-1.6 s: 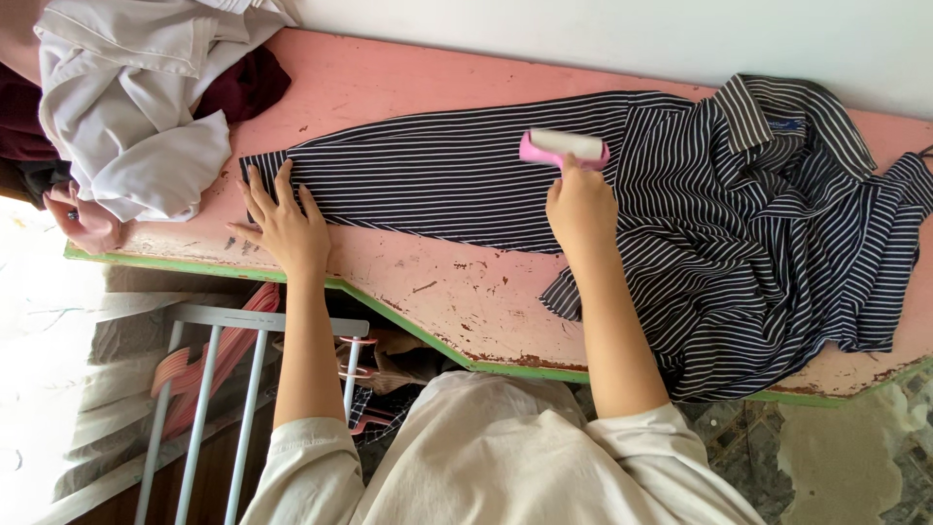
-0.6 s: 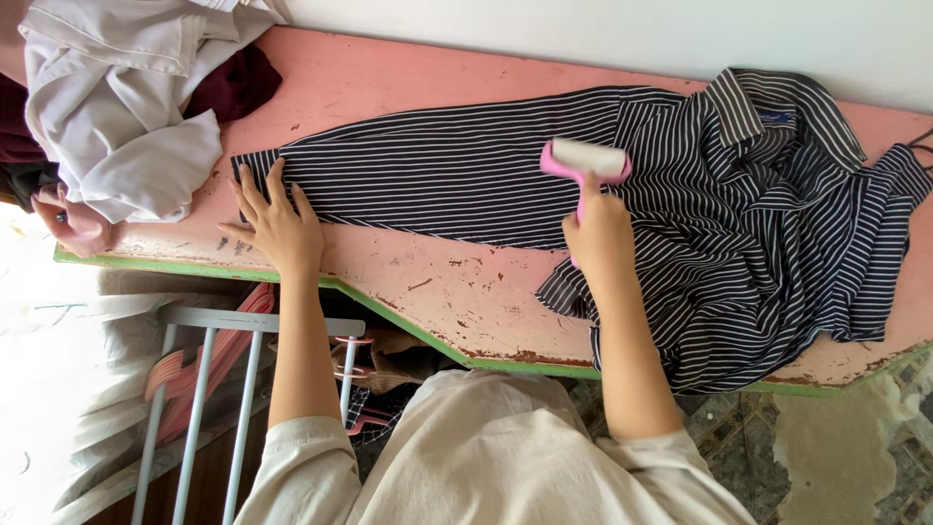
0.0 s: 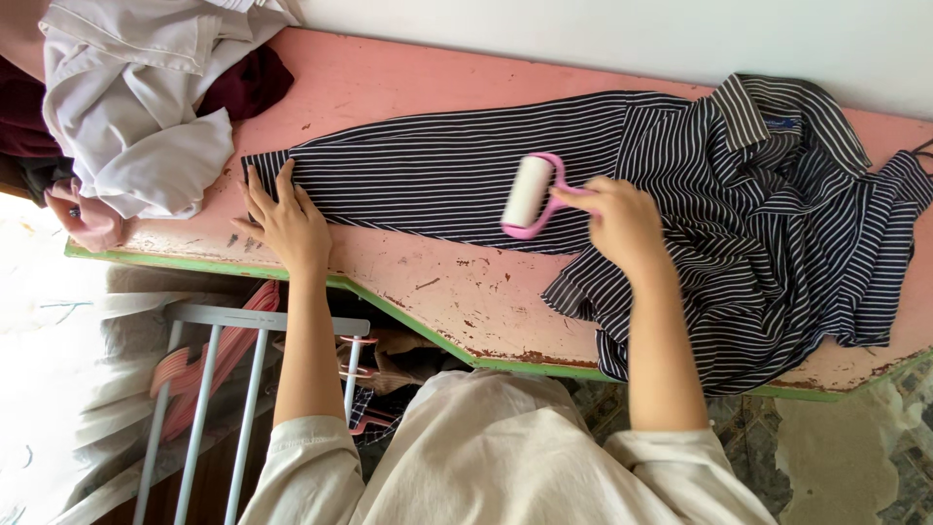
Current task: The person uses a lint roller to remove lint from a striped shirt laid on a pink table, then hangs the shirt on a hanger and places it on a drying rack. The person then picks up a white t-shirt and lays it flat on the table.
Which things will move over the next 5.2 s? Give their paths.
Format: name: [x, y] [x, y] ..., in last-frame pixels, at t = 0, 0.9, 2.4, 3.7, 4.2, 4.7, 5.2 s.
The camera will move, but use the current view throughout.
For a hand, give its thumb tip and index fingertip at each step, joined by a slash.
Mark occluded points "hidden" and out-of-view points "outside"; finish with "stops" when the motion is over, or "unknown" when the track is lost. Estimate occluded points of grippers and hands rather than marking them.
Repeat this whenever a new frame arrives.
pink lint roller: [539, 195] [497, 167] [788, 283] [854, 270] [860, 249] [821, 205] [821, 205]
black striped shirt: [707, 230] [707, 230] [707, 230] [546, 249] [564, 255] [555, 258] [549, 237]
left hand: [297, 189]/[291, 163] [289, 193]/[286, 167] [586, 303]/[572, 257] [448, 243]/[418, 255] [459, 269]/[449, 245] [375, 315]/[380, 347] [400, 233]/[372, 224]
right hand: [594, 213]/[554, 199] [551, 160]/[511, 161] [750, 316]/[780, 282] [777, 300]/[806, 276] [771, 282]/[805, 265] [661, 319]/[673, 328] [741, 222]/[738, 226]

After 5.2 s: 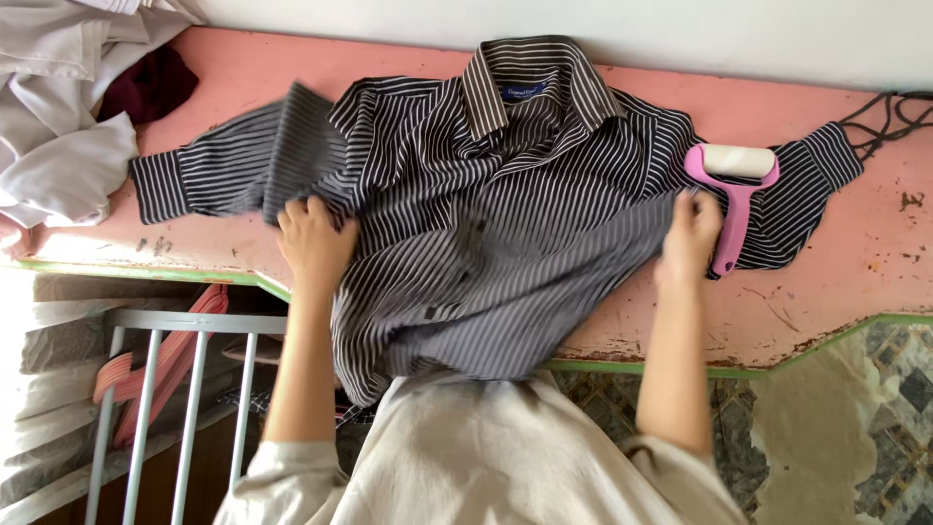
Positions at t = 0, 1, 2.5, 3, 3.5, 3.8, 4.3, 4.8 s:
black striped shirt: [496, 219] [491, 198] [501, 201] [497, 218] [498, 212] [497, 212] [498, 202] [498, 184]
left hand: [351, 223]/[321, 215] [365, 162]/[352, 146] [321, 285]/[310, 264] [412, 358]/[403, 340] [469, 370]/[467, 361] [493, 386]/[489, 375] [517, 345]/[520, 301] [522, 261]/[525, 242]
right hand: [684, 193]/[683, 198] [630, 158]/[649, 152] [730, 271]/[725, 262] [633, 315]/[638, 313] [519, 364]/[524, 354] [523, 353]/[526, 346] [557, 312]/[567, 276] [629, 270]/[656, 248]

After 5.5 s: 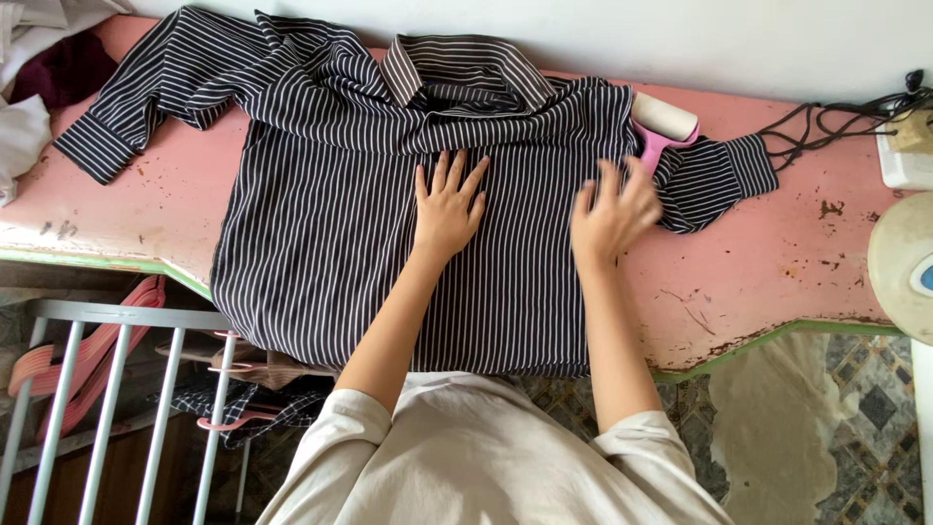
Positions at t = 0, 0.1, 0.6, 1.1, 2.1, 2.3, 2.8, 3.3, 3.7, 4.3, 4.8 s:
pink lint roller: [659, 131] [657, 134] [710, 135] [529, 255] [468, 274] [467, 217] [454, 344] [464, 280] [483, 304] [514, 228] [547, 233]
left hand: [481, 193]/[484, 156] [479, 194]/[482, 157] [479, 190]/[479, 153] [433, 231]/[435, 201] [415, 255]/[420, 220] [410, 255]/[416, 221] [406, 254]/[414, 220] [408, 255]/[414, 221] [409, 254]/[413, 220] [414, 263]/[421, 229] [475, 244]/[467, 205]
right hand: [593, 186]/[607, 166] [616, 182]/[654, 170] [701, 168]/[715, 166] [530, 298]/[551, 257] [473, 296]/[487, 261] [465, 247]/[487, 212] [471, 358]/[476, 327] [475, 302]/[484, 277] [496, 322]/[505, 299] [522, 252]/[526, 226] [550, 257]/[560, 237]

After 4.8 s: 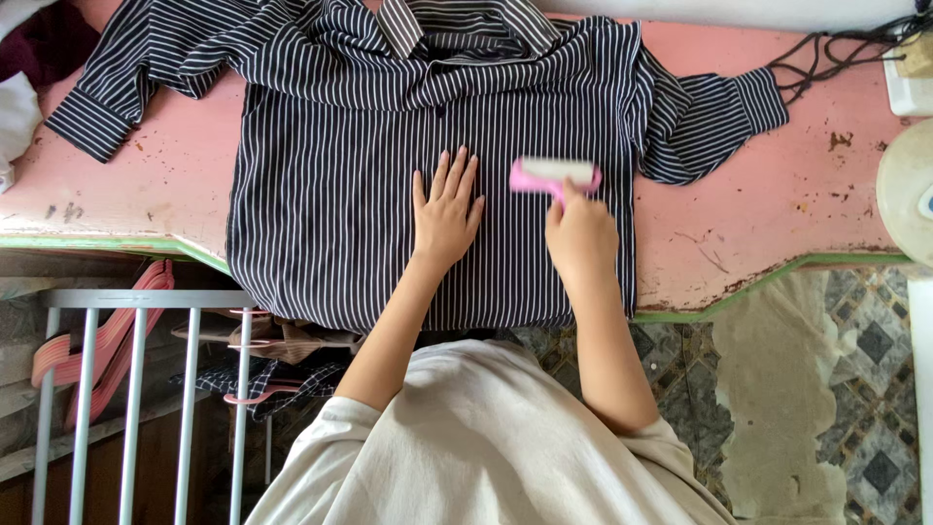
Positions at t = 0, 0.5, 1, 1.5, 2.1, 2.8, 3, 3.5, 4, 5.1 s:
pink lint roller: [555, 178] [591, 160] [597, 92] [627, 248] [543, 252] [630, 265] [560, 265] [588, 271] [534, 231] [557, 132]
left hand: [482, 199]/[472, 159] [485, 192]/[478, 151] [485, 192]/[477, 153] [485, 192]/[476, 152] [448, 217]/[438, 178] stops
right hand: [559, 204]/[567, 185] [596, 189]/[602, 165] [592, 126]/[610, 95] [642, 286]/[642, 240] [566, 245]/[583, 250] [657, 261]/[677, 267] [582, 260]/[604, 272] [613, 269]/[638, 285] [560, 268]/[555, 229] [560, 152]/[572, 154]

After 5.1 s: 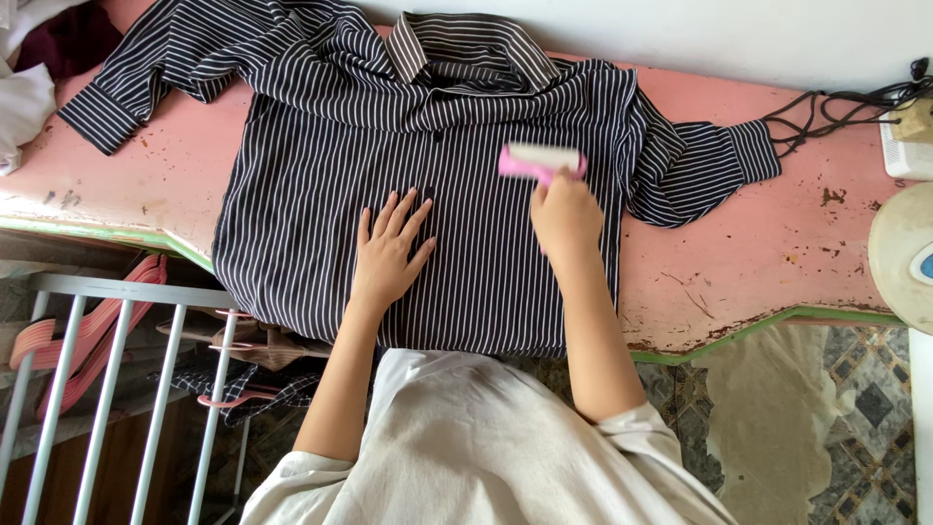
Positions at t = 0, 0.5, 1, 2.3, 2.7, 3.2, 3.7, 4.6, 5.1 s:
pink lint roller: [542, 165] [554, 249] [579, 179] [396, 280] [297, 263] [357, 259] [262, 260] [252, 204] [323, 215]
black striped shirt: [432, 179] [432, 179] [432, 179] [427, 188] [425, 182] [402, 174] [394, 180] [393, 171] [393, 171]
left hand: [433, 241]/[427, 201] [432, 243]/[426, 202] [433, 242]/[427, 203] [256, 254]/[228, 229] [228, 271]/[228, 285] [214, 274]/[207, 285] [209, 231]/[215, 218] [209, 211]/[205, 174] [202, 190]/[205, 162]
right hand: [543, 185]/[556, 187] [560, 270]/[567, 266] [577, 198]/[588, 205] [419, 286]/[447, 287] [309, 267]/[340, 264] [372, 267]/[401, 269] [282, 265]/[316, 271] [284, 227]/[265, 199] [335, 223]/[331, 209]

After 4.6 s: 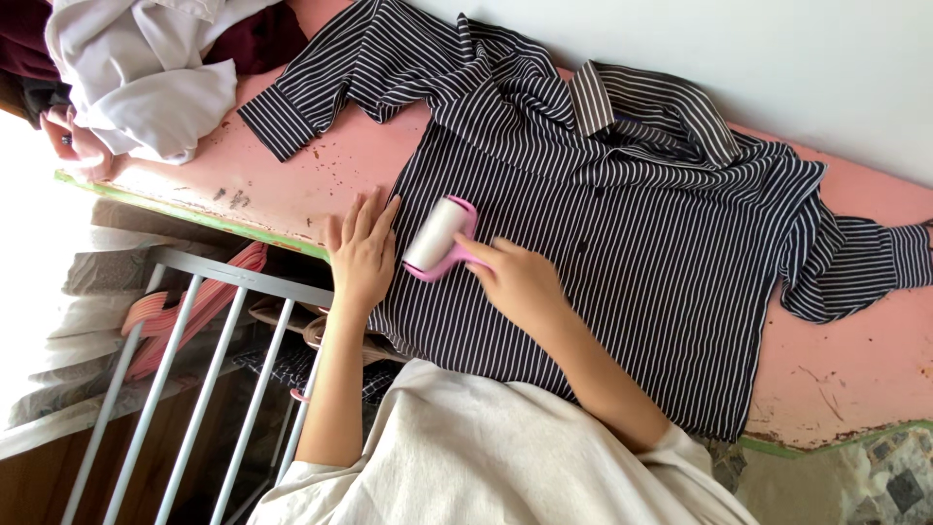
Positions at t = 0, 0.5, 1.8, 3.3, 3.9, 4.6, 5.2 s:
pink lint roller: [445, 241] [510, 264] [509, 194] [535, 185] [459, 198] [415, 226] [545, 276]
black striped shirt: [583, 233] [583, 233] [595, 221] [569, 225] [566, 240] [566, 238] [554, 234]
left hand: [388, 234]/[394, 198] [388, 213]/[395, 186] [492, 129]/[514, 83] [344, 272]/[336, 269] [360, 296]/[356, 305] [358, 305]/[355, 311] [356, 307]/[354, 315]
right hand: [470, 269]/[458, 238] [523, 275]/[517, 258] [537, 220]/[527, 191] [580, 193]/[546, 174] [502, 223]/[469, 192] [463, 251]/[427, 223] [593, 294]/[556, 267]

